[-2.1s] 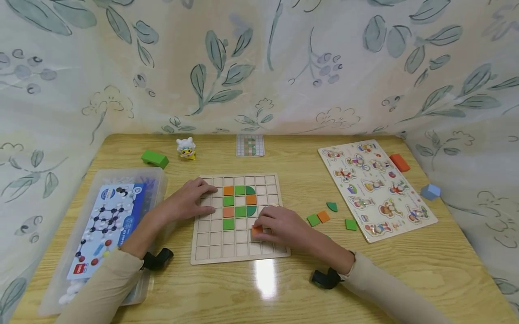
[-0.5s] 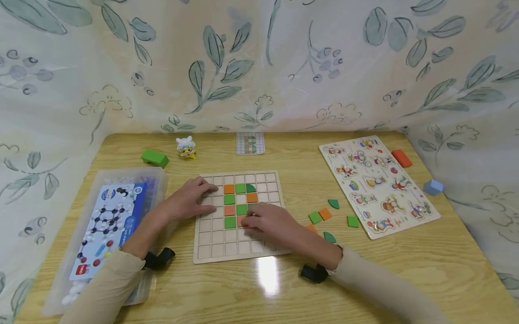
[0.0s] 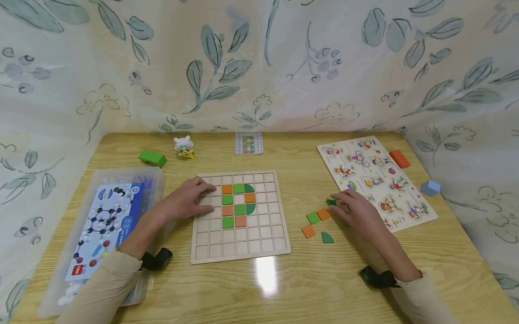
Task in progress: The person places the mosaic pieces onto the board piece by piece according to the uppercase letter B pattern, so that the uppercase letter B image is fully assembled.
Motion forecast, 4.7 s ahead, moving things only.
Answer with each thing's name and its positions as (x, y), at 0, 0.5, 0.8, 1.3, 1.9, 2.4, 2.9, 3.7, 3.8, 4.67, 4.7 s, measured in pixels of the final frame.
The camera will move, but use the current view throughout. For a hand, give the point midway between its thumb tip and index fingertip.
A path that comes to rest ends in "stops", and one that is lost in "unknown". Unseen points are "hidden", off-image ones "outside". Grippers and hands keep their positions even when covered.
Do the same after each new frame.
dark green quarter-circle tile: (331, 202) (331, 202) (331, 202) (331, 203) (332, 202) (331, 201) (307, 205) (266, 213) (259, 218) (250, 219) (250, 218)
right hand: (331, 205) (336, 205) (336, 207) (333, 207) (333, 205) (332, 205) (336, 199) (268, 214) (261, 218) (251, 226) (251, 226)

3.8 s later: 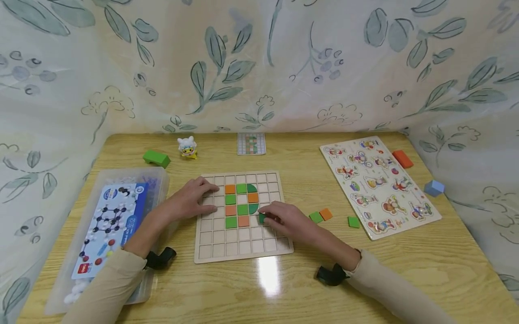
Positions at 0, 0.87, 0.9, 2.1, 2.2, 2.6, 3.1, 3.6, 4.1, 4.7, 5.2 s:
orange square tile: (326, 214) (326, 214) (326, 214) (326, 214) (326, 214) (326, 214) (326, 214) (326, 214) (326, 214) (257, 227) (233, 231)
right hand: (264, 218) (253, 225) (253, 226) (305, 215) (318, 214) (330, 215) (328, 216) (327, 217) (328, 215) (257, 230) (232, 236)

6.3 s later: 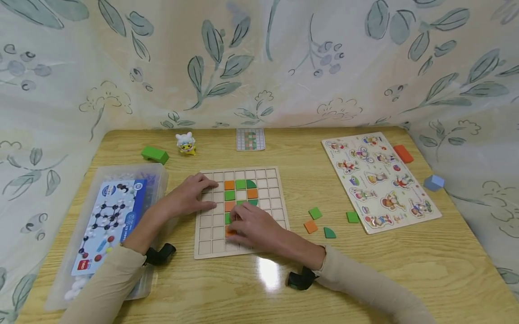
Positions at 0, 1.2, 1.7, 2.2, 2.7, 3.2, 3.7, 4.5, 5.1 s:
green square tile: (353, 217) (353, 217) (353, 217) (353, 216) (350, 212) (287, 228) (234, 246) (228, 244) (228, 244)
right hand: (232, 237) (350, 212) (356, 219) (356, 219) (351, 216) (290, 231) (236, 252) (229, 249) (231, 250)

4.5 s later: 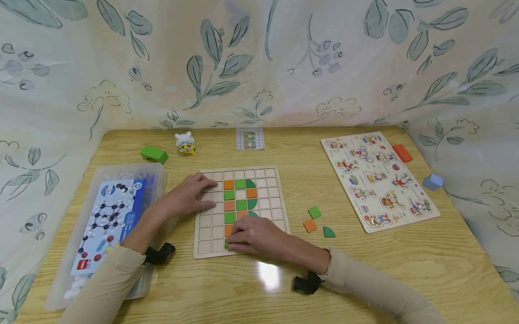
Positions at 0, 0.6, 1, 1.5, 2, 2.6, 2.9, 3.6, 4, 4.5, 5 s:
right hand: (229, 248) (230, 250) (231, 249) (284, 227) (311, 225) stops

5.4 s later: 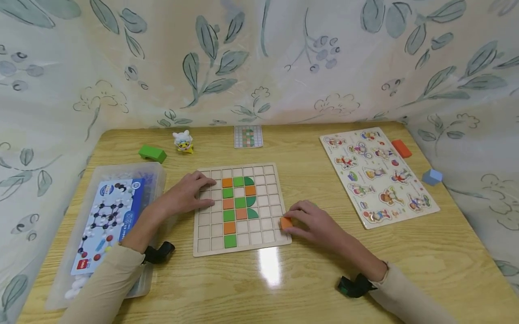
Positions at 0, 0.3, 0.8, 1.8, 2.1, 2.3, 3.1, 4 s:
orange square tile: (286, 223) (253, 235) (242, 236) (239, 236) (239, 233) (240, 230) (239, 234) (239, 240)
right hand: (286, 227) (253, 238) (241, 241) (240, 241) (240, 239) (241, 237) (241, 238) (240, 247)

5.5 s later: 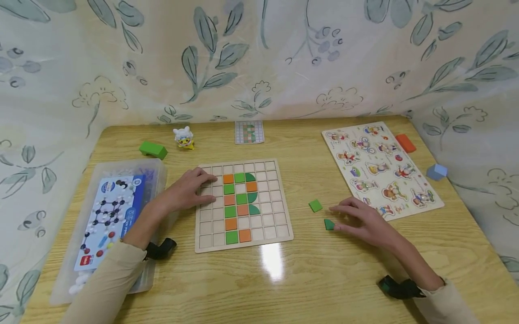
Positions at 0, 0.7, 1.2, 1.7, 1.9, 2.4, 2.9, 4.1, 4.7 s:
dark green quarter-circle tile: (329, 225) (329, 225) (330, 225) (329, 227) (328, 228) (286, 234) (257, 235) stops
right hand: (335, 220) (331, 226) (332, 224) (330, 230) (328, 230) (287, 237) (256, 239) (309, 205) (317, 208)

